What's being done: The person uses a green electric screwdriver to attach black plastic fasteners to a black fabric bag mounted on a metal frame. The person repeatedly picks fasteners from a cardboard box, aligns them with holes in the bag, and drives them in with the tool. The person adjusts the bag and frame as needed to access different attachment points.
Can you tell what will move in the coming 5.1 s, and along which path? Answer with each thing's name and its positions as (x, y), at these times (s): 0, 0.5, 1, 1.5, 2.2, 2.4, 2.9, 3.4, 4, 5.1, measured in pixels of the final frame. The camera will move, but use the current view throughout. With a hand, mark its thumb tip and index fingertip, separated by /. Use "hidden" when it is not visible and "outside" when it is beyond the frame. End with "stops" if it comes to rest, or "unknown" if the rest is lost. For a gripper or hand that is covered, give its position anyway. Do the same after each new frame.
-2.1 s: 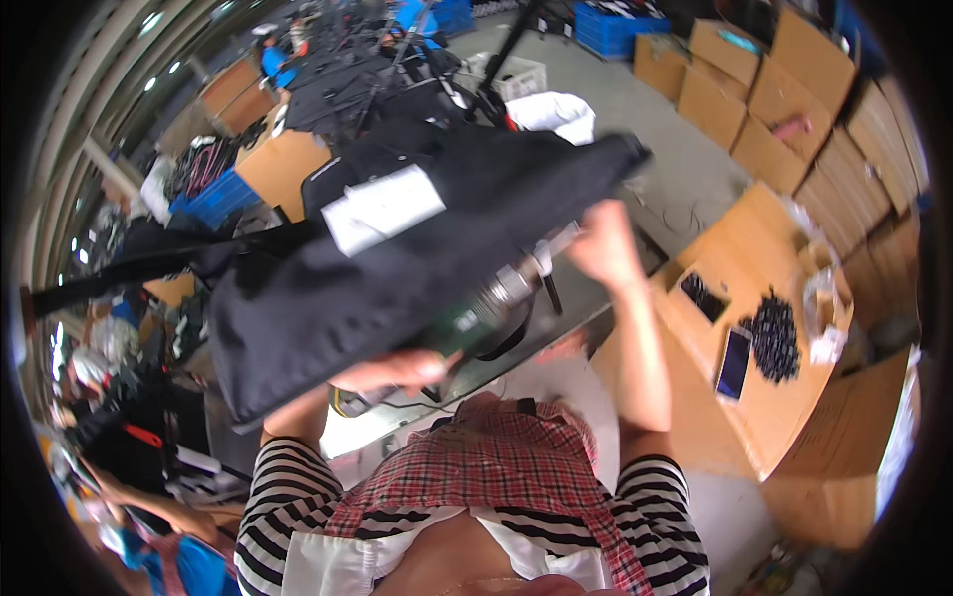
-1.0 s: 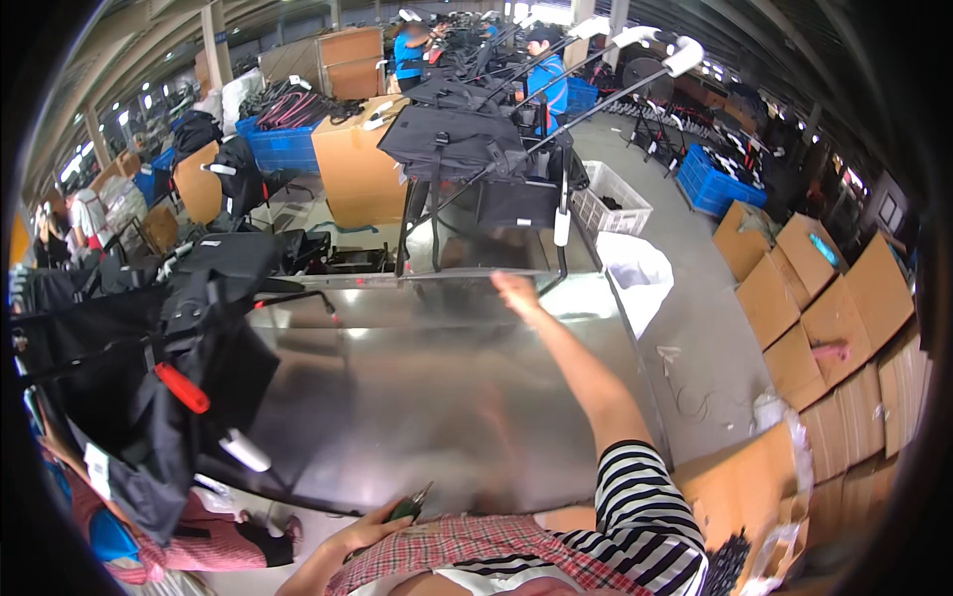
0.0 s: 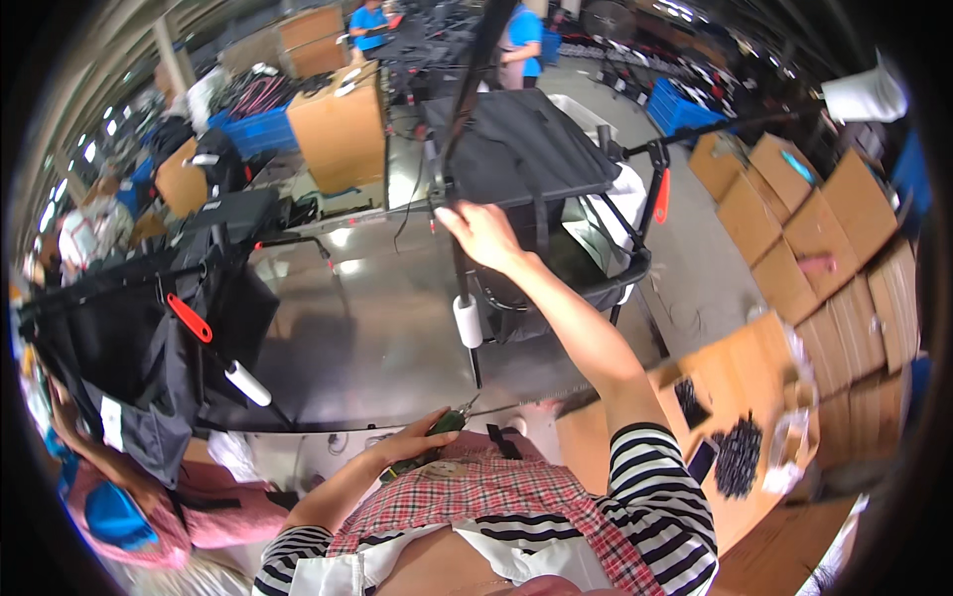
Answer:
green electric screwdriver: (438, 431) (472, 446) (504, 447) (507, 451) (471, 389) (448, 379) (398, 357) (367, 308) (411, 271) (410, 396)
stroller frame with black fabric bag: (536, 186) (539, 241) (539, 241) (539, 241) (539, 241) (539, 241) (539, 241) (524, 195) (517, 185) (577, 321)
small black plastic fastener: hidden hidden hidden hidden (515, 269) (499, 265) (459, 266) (399, 228) (424, 174) (352, 236)
left hand: (456, 436)/(451, 411) (477, 466)/(481, 434) (514, 463)/(504, 439) (524, 460)/(510, 432) (496, 452)/(472, 334) (459, 440)/(457, 328) (359, 406)/(432, 316) (337, 348)/(392, 275) (404, 311)/(425, 230) (426, 464)/(397, 331)
right hand: (440, 213)/(458, 223) (659, 367)/(660, 356) (670, 396)/(672, 393) (674, 383)/(678, 382) (519, 281)/(513, 261) (504, 274)/(496, 257) (517, 206)/(518, 190) (484, 117)/(486, 109) (507, 215)/(505, 213) (608, 285)/(603, 295)

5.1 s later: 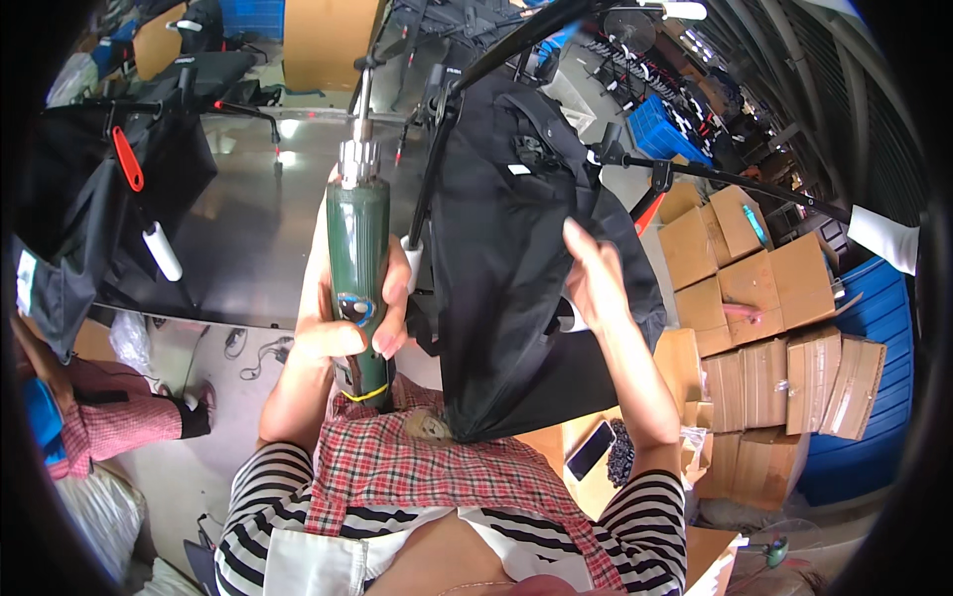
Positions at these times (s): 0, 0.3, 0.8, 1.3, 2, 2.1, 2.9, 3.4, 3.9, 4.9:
green electric screwdriver: (359, 256) (347, 245) (374, 235) (443, 237) (477, 270) (479, 263) (465, 335) (456, 337) (504, 369) (430, 339)
stroller frame with black fabric bag: (521, 261) (540, 205) (534, 212) (565, 221) (567, 221) (571, 220) (526, 254) stops
small black plastic fastener: (368, 63) (352, 57) (470, 43) (597, 39) (596, 26) (595, 26) hidden hidden hidden hidden
small black plastic fastener: hidden hidden hidden hidden hidden hidden hidden hidden (691, 300) (638, 199)
left hand: (359, 339)/(363, 187) (359, 324)/(344, 174) (383, 364)/(385, 139) (427, 393)/(478, 138) (511, 383)/(506, 139) (510, 382)/(506, 140) (401, 432)/(505, 320) (431, 426)/(475, 276) (478, 461)/(526, 288) (378, 472)/(485, 233)
right hand: (575, 224)/(564, 234) (632, 3)/outside (583, 26)/outside (620, 46)/outside (614, 52)/outside (614, 52)/outside (604, 380)/(603, 376) (576, 381)/(580, 376) (687, 307)/(692, 304) (611, 257)/(661, 210)

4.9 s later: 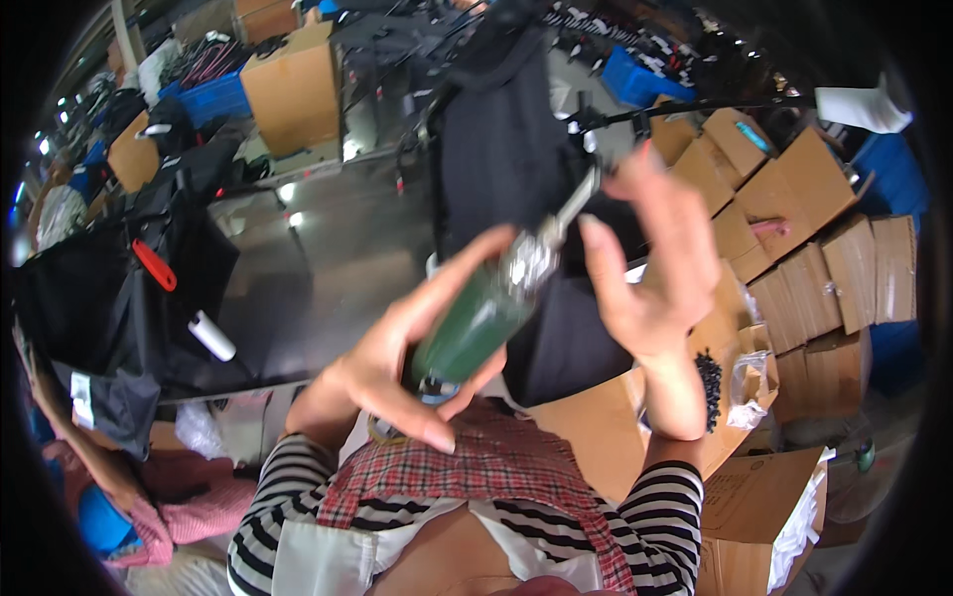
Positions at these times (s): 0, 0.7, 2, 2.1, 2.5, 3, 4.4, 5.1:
green electric screwdriver: (471, 328) (329, 236) (379, 146) (392, 136) (411, 126) (454, 262) (406, 332) (643, 236)
stroller frame with black fabric bag: (514, 194) (514, 194) (583, 195) (583, 194) (603, 181) (579, 197) (589, 210) (601, 170)
small black plastic fastener: (602, 165) (348, 44) hidden hidden hidden hidden hidden hidden
left hand: (455, 445)/(492, 232) (315, 329)/(350, 165) (440, 170)/(314, 76) (456, 159)/(325, 61) (480, 148)/(345, 51) (507, 324)/(416, 177) (439, 357)/(397, 274) (669, 253)/(641, 198)
right hand: (596, 220)/(620, 169) (436, 129)/(441, 109) (475, 90)/(482, 88) (480, 93)/(487, 93) (514, 56)/outside (482, 84)/(484, 62) (608, 135)/(604, 92) (574, 286)/(563, 280)

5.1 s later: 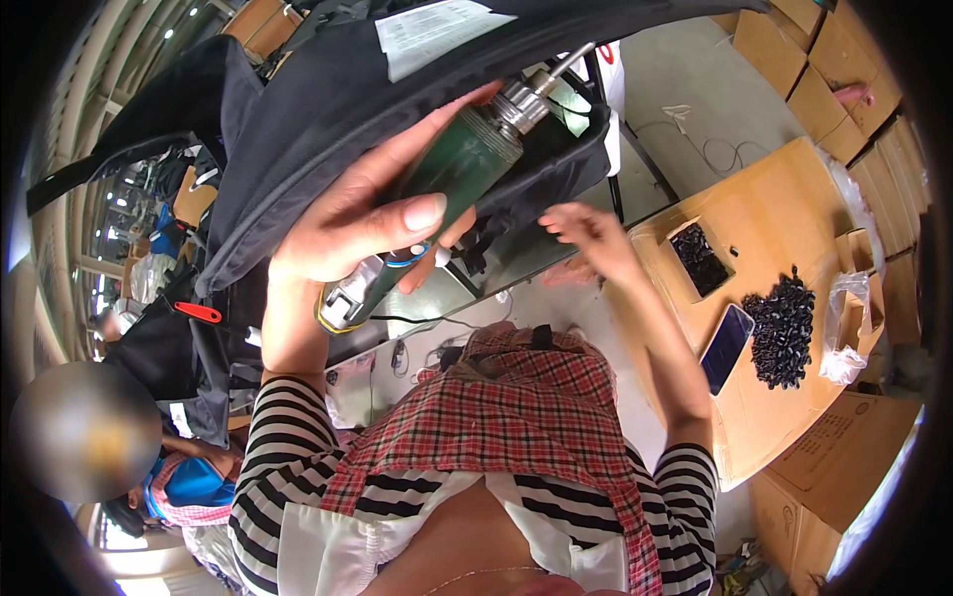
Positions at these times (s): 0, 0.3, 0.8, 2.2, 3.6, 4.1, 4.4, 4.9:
green electric screwdriver: (447, 182) (473, 204) (446, 145) (456, 138) (470, 156) (487, 161) (500, 157) (499, 173)
stroller frame with black fabric bag: (357, 119) (400, 129) (410, 50) (398, 76) (432, 78) (384, 105) (374, 116) (359, 127)
black strap with buckle: (474, 253) (478, 272) (690, 257) (631, 261) (683, 299) (683, 299) (606, 283) (500, 262)
left hand: (444, 215)/(486, 101) (473, 251)/(493, 132) (425, 191)/(499, 73) (440, 179)/(495, 63) (443, 187)/(512, 64) (481, 201)/(542, 91) (509, 203)/(547, 97) (514, 206)/(553, 98)
right hand: (562, 218)/(553, 211) (497, 234)/(495, 245) (887, 297)/(881, 301) (747, 194)/(735, 188) (780, 321)/(788, 317) (508, 305)/(494, 311) (445, 324)/(439, 311) (487, 250)/(484, 240)

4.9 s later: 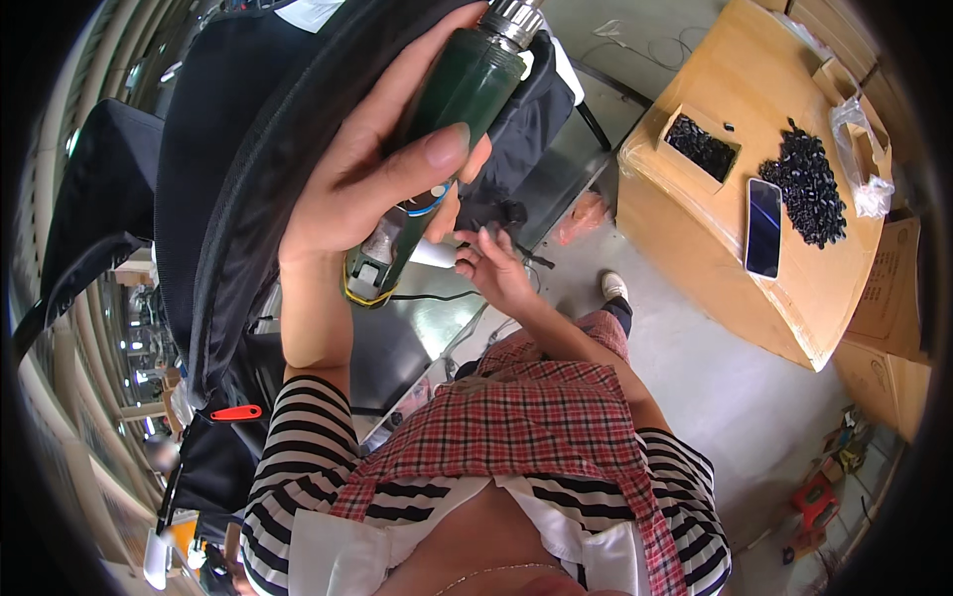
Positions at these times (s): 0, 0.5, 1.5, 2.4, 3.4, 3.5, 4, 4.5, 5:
green electric screwdriver: (447, 119) (449, 124) (433, 114) (167, 168) (188, 131) (179, 140) (187, 137) (187, 143) (199, 136)
stroller frame with black fabric bag: (276, 149) (290, 134) (319, 75) (282, 62) (324, 6) (318, 20) (340, 41) (329, 30) (335, 16)
black strap with buckle: (499, 226) (574, 208) (684, 232) (581, 181) (693, 216) (686, 183) (670, 167) (622, 169) (678, 151)
left hand: (476, 136)/(470, 25) (472, 137)/(473, 24) (396, 126)/(454, 14) (78, 186)/(181, 54) (96, 155)/(190, 31) (95, 160)/(180, 41) (114, 149)/(175, 42) (124, 144)/(181, 46) (134, 140)/(192, 44)
right hand: (486, 232)/(478, 224) (583, 221)/(579, 201) (887, 278)/(886, 259) (834, 79)/(819, 65) (902, 222)/(899, 224) (904, 205)/(899, 209) (883, 188)/(878, 176) unknown

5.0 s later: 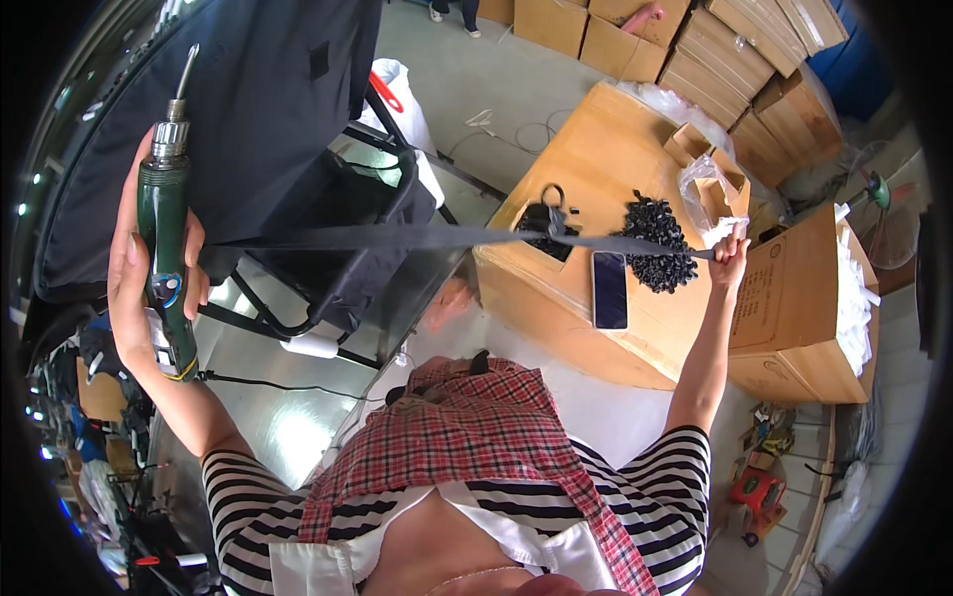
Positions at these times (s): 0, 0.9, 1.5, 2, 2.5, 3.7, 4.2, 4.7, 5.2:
green electric screwdriver: (164, 235) (163, 237) (163, 229) (165, 236) (164, 232) (183, 233) (190, 245) stops
stroller frame with black fabric bag: (268, 156) (274, 151) (281, 137) (274, 149) (270, 161) (226, 180) (210, 191) stops
black strap with buckle: (536, 235) (541, 243) (530, 257) (522, 220) (531, 182) (311, 108) (353, 86) (358, 102) (389, 236)
left hand: (127, 233)/(156, 140) (130, 231)/(156, 140) (136, 221)/(153, 145) (136, 220)/(157, 138) (136, 221)/(160, 132) (163, 252)/(188, 149) (177, 262)/(202, 154) stops
right hand: (751, 239)/(735, 225) (761, 222)/(743, 202) (772, 221)/(749, 204) (751, 184)/(743, 173) (747, 170)/(734, 158) (311, 110)/(337, 122) (333, 83)/(352, 73) (357, 95)/(373, 84) (312, 112)/(344, 131)

